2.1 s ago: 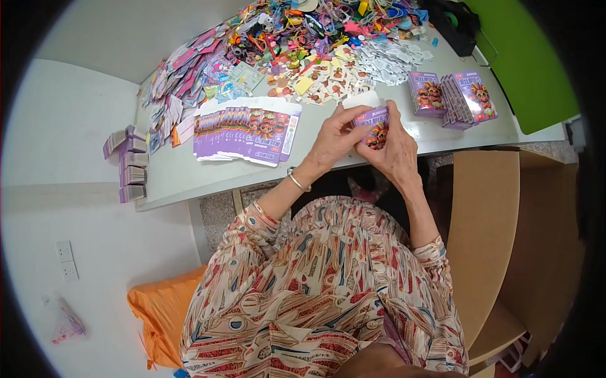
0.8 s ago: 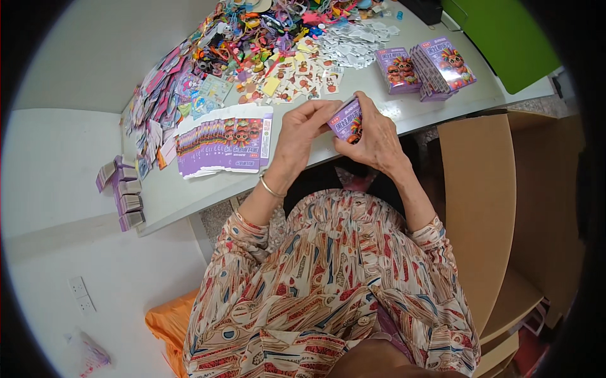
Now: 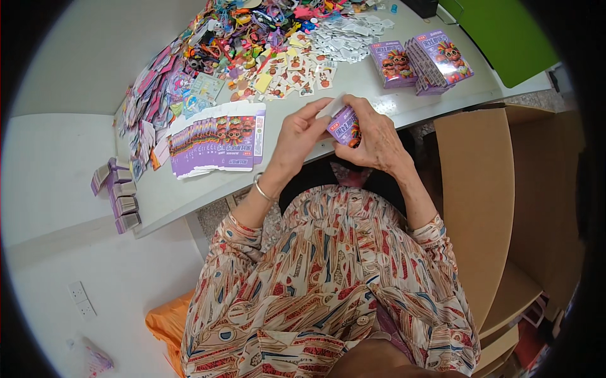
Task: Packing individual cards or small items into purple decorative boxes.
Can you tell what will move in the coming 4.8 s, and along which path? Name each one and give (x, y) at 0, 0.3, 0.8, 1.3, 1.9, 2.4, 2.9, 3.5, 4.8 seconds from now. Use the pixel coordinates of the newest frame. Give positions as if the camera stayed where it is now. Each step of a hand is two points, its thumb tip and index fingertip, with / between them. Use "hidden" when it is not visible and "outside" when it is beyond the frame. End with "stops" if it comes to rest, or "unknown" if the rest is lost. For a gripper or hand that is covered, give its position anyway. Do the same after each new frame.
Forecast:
purple decorative box: (347, 127) (349, 124) (347, 125) (347, 130) (354, 119) (391, 56) stops
purple decorative box: (240, 136) (240, 136) (240, 136) (240, 136) (240, 136) (240, 136) (244, 136) (249, 130) (319, 113)
left hand: (328, 117)/(332, 101) (335, 121)/(338, 109) (331, 116)/(334, 107) (333, 131)/(337, 112) (333, 114)/(335, 108) (376, 42)/(371, 35) (257, 141)/(236, 106) (259, 139)/(249, 110) (302, 113)/(285, 86)
right hand: (343, 141)/(348, 95) (342, 140)/(356, 92) (341, 144)/(355, 94) (340, 145)/(353, 97) (341, 138)/(370, 90) (366, 102)/(381, 83) (351, 111)/(362, 90) (316, 140)/(322, 117) (314, 135)/(319, 108)

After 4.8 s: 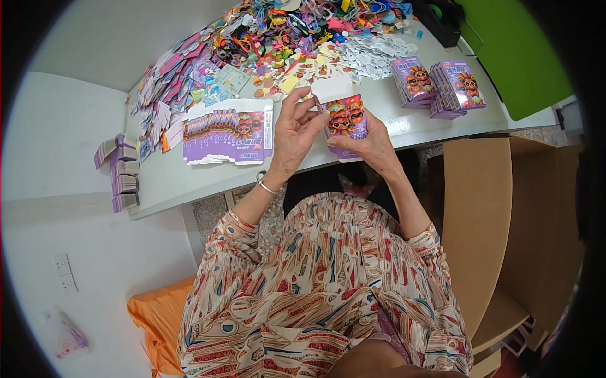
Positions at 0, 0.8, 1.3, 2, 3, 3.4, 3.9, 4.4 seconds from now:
purple decorative box: (345, 119) (355, 152) (358, 152) (358, 156) (384, 126) (382, 125) (383, 121) (386, 121)
left hand: (326, 118)/(314, 89) (334, 151)/(348, 119) (336, 136)/(344, 116) (334, 138)/(341, 125) (350, 98)/(345, 81) (346, 76)/(342, 74) (367, 63)/(359, 58) (356, 48)/(352, 48)
right hand: (333, 140)/(340, 116) (344, 167)/(340, 144) (345, 164)/(342, 140) (344, 171)/(341, 144) (371, 142)/(393, 109) (373, 141)/(397, 108) (376, 140)/(399, 113) (377, 138)/(399, 116)

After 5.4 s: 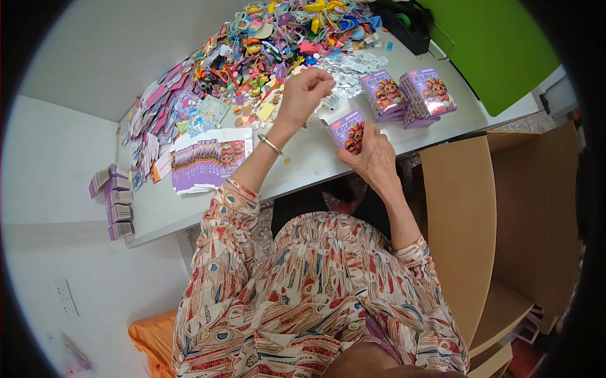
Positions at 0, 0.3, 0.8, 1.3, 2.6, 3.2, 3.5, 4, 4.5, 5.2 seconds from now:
purple decorative box: (350, 134) (349, 132) (344, 134) (338, 134) (333, 137) (336, 137) (336, 139) (327, 136) (331, 136) (329, 141)
pale holographic card: (212, 110) (212, 110) (217, 106) (287, 101) hidden hidden hidden hidden hidden hidden
small green wrapped trinket: hidden hidden hidden hidden (231, 87) (212, 86) (237, 110) (270, 110) (316, 117) (320, 120)
left hand: (334, 83)/(334, 84) (327, 109)/(327, 102) (226, 113)/(205, 100) (270, 85)/(272, 82) (232, 80)/(228, 86) (204, 82)/(212, 85) (238, 111)/(236, 113) (283, 91)/(283, 97) (299, 100)/(305, 95) (318, 121)/(316, 114)
right hand: (345, 150)/(365, 132) (340, 148)/(360, 131) (337, 149)/(357, 130) (333, 152)/(353, 125) (330, 154)/(348, 130) (330, 154)/(349, 132) (331, 155)/(349, 133) (325, 153)/(343, 132) (324, 153)/(347, 134) (324, 159)/(345, 133)

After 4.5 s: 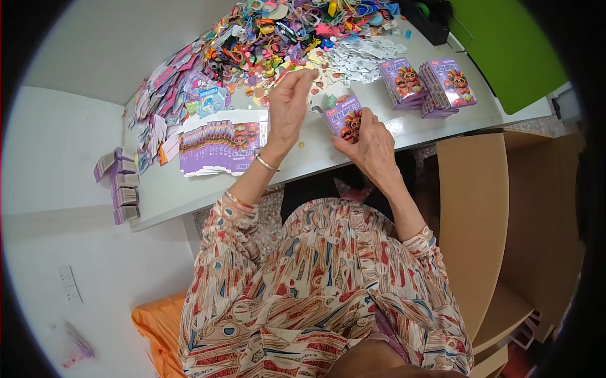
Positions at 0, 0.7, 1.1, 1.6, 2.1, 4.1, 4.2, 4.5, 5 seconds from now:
purple decorative box: (346, 120) (344, 126) (345, 127) (346, 128) (350, 129) (348, 140) stops
small green wrapped trinket: (329, 100) (334, 104) (341, 105) (340, 109) (347, 109) hidden hidden hidden hidden
left hand: (313, 82)/(319, 77) (333, 104)/(330, 98) (334, 108)/(332, 104) (337, 109)/(335, 103) (342, 126)/(342, 110) (336, 127)/(338, 121) (336, 126)/(337, 119) (334, 127)/(337, 122) (343, 136)/(343, 138)
right hand: (337, 138)/(362, 120) (337, 144)/(360, 118) (339, 144)/(361, 116) (338, 145)/(360, 116) (339, 146)/(366, 107) (351, 129)/(357, 109) (350, 130)/(356, 111) (343, 146)/(348, 130) (341, 150)/(350, 134)

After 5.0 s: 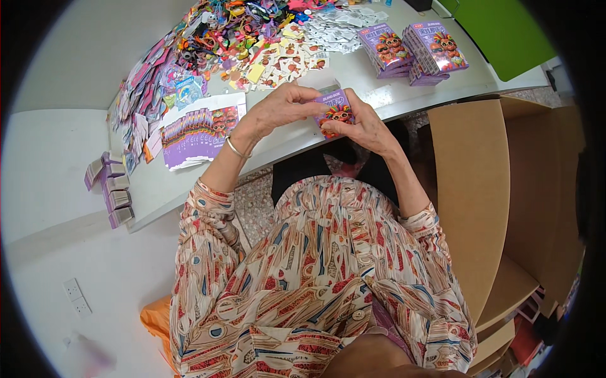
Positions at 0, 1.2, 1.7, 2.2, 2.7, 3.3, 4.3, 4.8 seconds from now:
purple decorative box: (334, 113) (334, 111) (335, 112) (332, 111) (331, 106) (327, 124) (343, 188) (342, 188)
left hand: (327, 110)/(327, 112) (327, 104)/(327, 103) (332, 108)/(333, 104) (328, 104)/(323, 103) (323, 104)/(308, 77) (319, 111)/(315, 91) (332, 177)/(335, 171) (331, 171)/(333, 168)
right hand: (325, 125)/(335, 108) (326, 123)/(338, 104) (326, 124)/(330, 107) (326, 117)/(324, 104) (328, 109)/(333, 86) (334, 114)/(335, 99) (348, 176)/(348, 164) (349, 172)/(346, 164)

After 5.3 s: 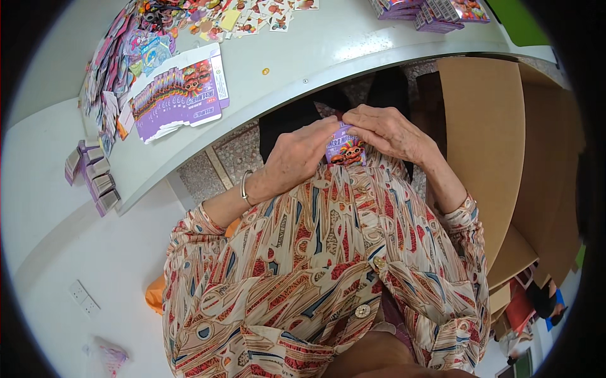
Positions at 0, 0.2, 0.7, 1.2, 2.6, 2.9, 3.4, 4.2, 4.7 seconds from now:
purple decorative box: (346, 146) (345, 147) (345, 144) (359, 63) outside stops
purple decorative box: (202, 84) (202, 84) (202, 84) (202, 84) (252, 55) (282, 44) (305, 56) (315, 74) (321, 79)
left hand: (328, 140)/(336, 123) (327, 139)/(333, 121) (326, 136)/(328, 127) (338, 39)/(339, 34) (246, 26)/(229, 31) (276, 23)/(264, 15) (277, 53)/(271, 29) (297, 77)/(292, 31) (307, 103)/(303, 46)
right hand: (354, 132)/(346, 119) (355, 133)/(346, 119) (357, 129)/(354, 124) (386, 85)/(392, 57) (255, 79)/(284, 23) (271, 72)/(305, 18) (291, 72)/(291, 44) (303, 92)/(300, 60) (312, 95)/(302, 63)

